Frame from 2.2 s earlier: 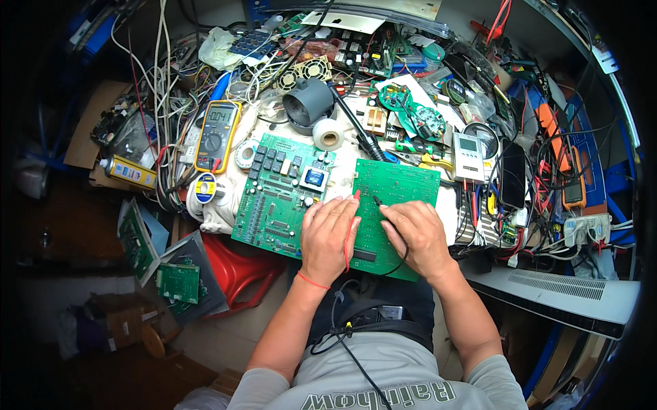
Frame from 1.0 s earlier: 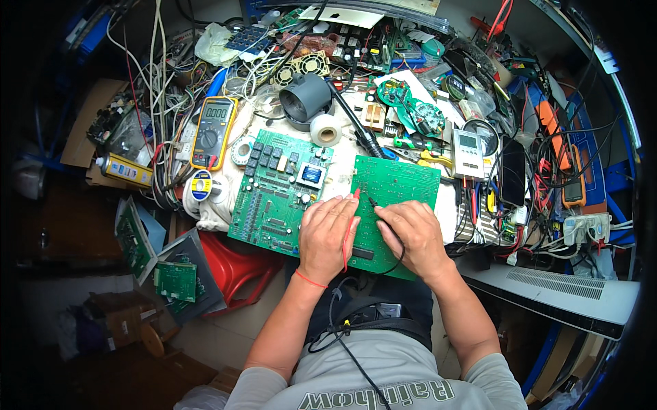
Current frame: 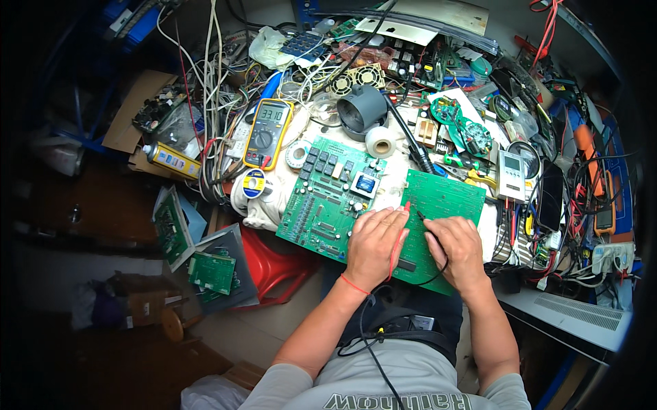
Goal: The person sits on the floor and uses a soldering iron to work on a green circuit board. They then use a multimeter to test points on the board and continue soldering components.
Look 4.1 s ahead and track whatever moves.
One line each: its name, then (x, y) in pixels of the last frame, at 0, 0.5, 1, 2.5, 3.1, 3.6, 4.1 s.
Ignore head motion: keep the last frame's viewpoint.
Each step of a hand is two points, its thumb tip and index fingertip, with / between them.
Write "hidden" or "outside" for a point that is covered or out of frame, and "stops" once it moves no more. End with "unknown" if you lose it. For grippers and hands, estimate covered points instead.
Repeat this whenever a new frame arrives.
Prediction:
green circuit board with digit displays and buttons: (438, 230) (438, 230) (438, 230) (432, 231) (385, 216) (363, 213) (358, 212)
red multimeter probe: (406, 212) (406, 212) (406, 212) (393, 282) (318, 260) (294, 253) (287, 251)
black multimeter probe: (425, 220) (425, 221) (425, 220) hidden hidden (476, 185) (464, 188)
right hand: (430, 236)/(429, 223) (431, 236)/(429, 222) (430, 236)/(430, 223) (453, 291)/(452, 276) (381, 296)/(386, 272) (484, 219)/(480, 192) (400, 213)/(406, 183)

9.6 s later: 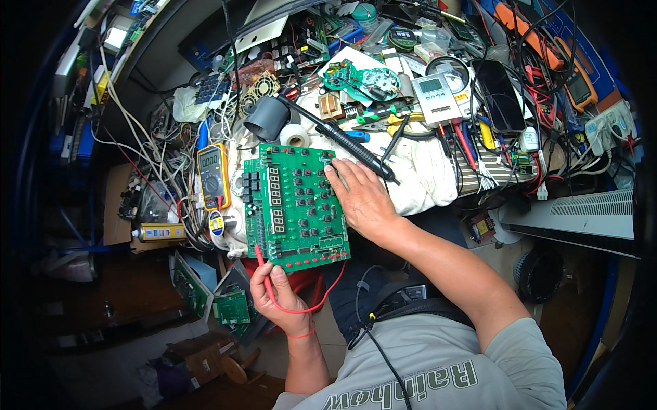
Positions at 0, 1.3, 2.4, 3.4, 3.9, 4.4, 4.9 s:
red multimeter probe: (262, 263) (261, 263) (259, 264) (267, 269) (236, 298) (324, 299) (404, 164)
left hand: (275, 269)/(267, 264) (276, 269)/(267, 263) (272, 269)/(264, 263) (290, 279)/(272, 269) (259, 306)/(250, 301) (333, 320)/(342, 305) (400, 194)/(407, 170)

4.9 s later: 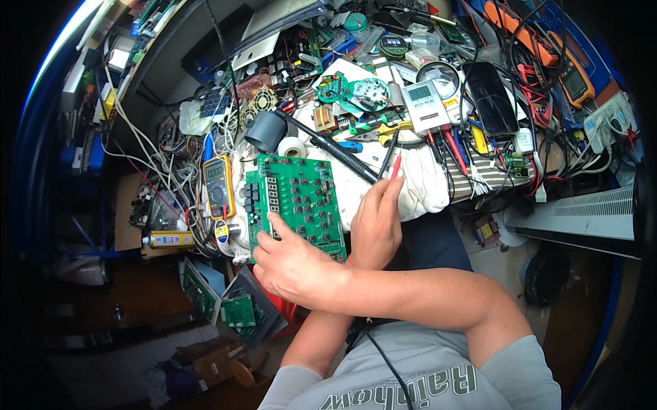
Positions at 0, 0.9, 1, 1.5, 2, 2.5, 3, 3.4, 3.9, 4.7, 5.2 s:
green circuit board with digit displays and buttons: (299, 211) (290, 203) (296, 207) (317, 194) (288, 203) (294, 215) (300, 217) (301, 217) (301, 217) (310, 216) (308, 217)
red multimeter probe: (394, 172) (393, 189) stops
left hand: (392, 202)/(398, 178) (338, 337)/(354, 314) (256, 293)/(266, 276) (221, 178)/(214, 169) (208, 179)/(204, 169) (270, 273)/(278, 255) (261, 260)/(264, 246) (262, 262)/(264, 249) (266, 266)/(267, 253) (278, 279)/(285, 268) (259, 291)/(265, 279)
right hand: (269, 275)/(273, 267) (314, 279)/(292, 265) (325, 281)/(303, 268) (340, 286)/(321, 275) (308, 289)/(294, 277) (289, 280)/(265, 262) (381, 241)/(393, 232) (366, 230)/(371, 223) (389, 239)/(388, 226) (413, 10)/(402, 15) (450, 10)/(444, 12)

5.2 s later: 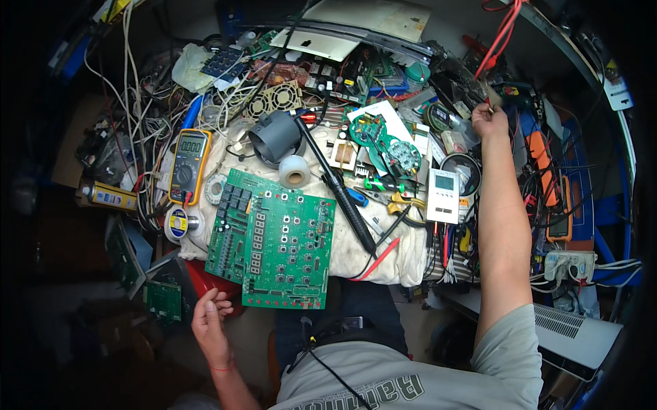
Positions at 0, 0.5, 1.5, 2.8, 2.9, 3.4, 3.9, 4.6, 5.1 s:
soldering iron: (488, 105) (499, 127) (529, 216) (495, 252) (489, 252) (489, 262) (484, 266) (481, 284) (475, 293)
metal tweezers: hidden hidden hidden hidden hidden hidden hidden (121, 180) (220, 352)
strand of solder wire: hidden hidden hidden (201, 285) (199, 284) (188, 278) (176, 272) (151, 161) (199, 312)
left hand: (206, 302)/(212, 288) (355, 253)/(359, 246) (417, 196)/(429, 182) (207, 306)/(207, 308) (193, 298)/(193, 297) (177, 210)/(184, 214) (173, 282)/(181, 281) (131, 176)/(143, 165) (199, 325)/(218, 324)
right hand: (493, 103)/(487, 101) (517, 131)/(507, 128) (553, 255)/(547, 238) (527, 286)/(520, 269) (523, 283)/(515, 265) (521, 292)/(515, 275) (517, 293)/(511, 276) (517, 306)/(509, 294) (480, 353)/(485, 332)

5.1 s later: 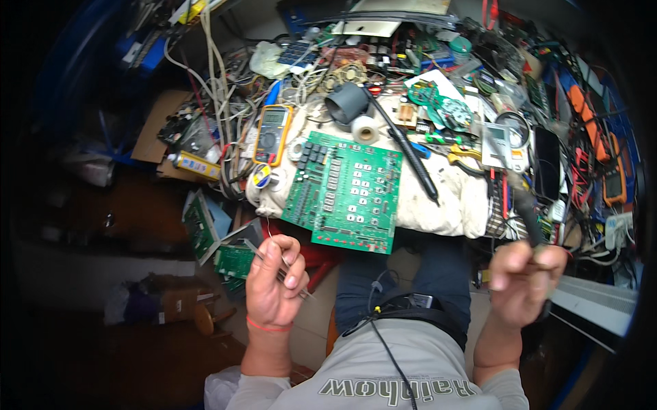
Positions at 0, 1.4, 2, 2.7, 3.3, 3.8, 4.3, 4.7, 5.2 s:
soldering iron: (524, 205) (405, 211) (438, 191) (442, 179) (431, 194) (428, 193) (426, 191) stops
metal tweezers: (279, 270) (368, 263) (338, 192) (352, 182) (361, 183) (362, 185) hidden hidden hidden
strand of solder wire: (269, 227) hidden hidden hidden hidden (377, 169) (380, 171) stops
left hand: (266, 240)/(284, 239) (376, 249)/(376, 229) (346, 187)/(348, 175) (356, 177)/(354, 174) (368, 179)/(367, 173) (370, 176)/(369, 171) (373, 178)/(372, 173) stops
right hand: (537, 279)/(541, 255) (411, 250)/(412, 242) (481, 212)/(453, 186) (458, 185)/(446, 175) (428, 193)/(429, 185) (423, 192)/(425, 185) (421, 190)/(423, 182) stops

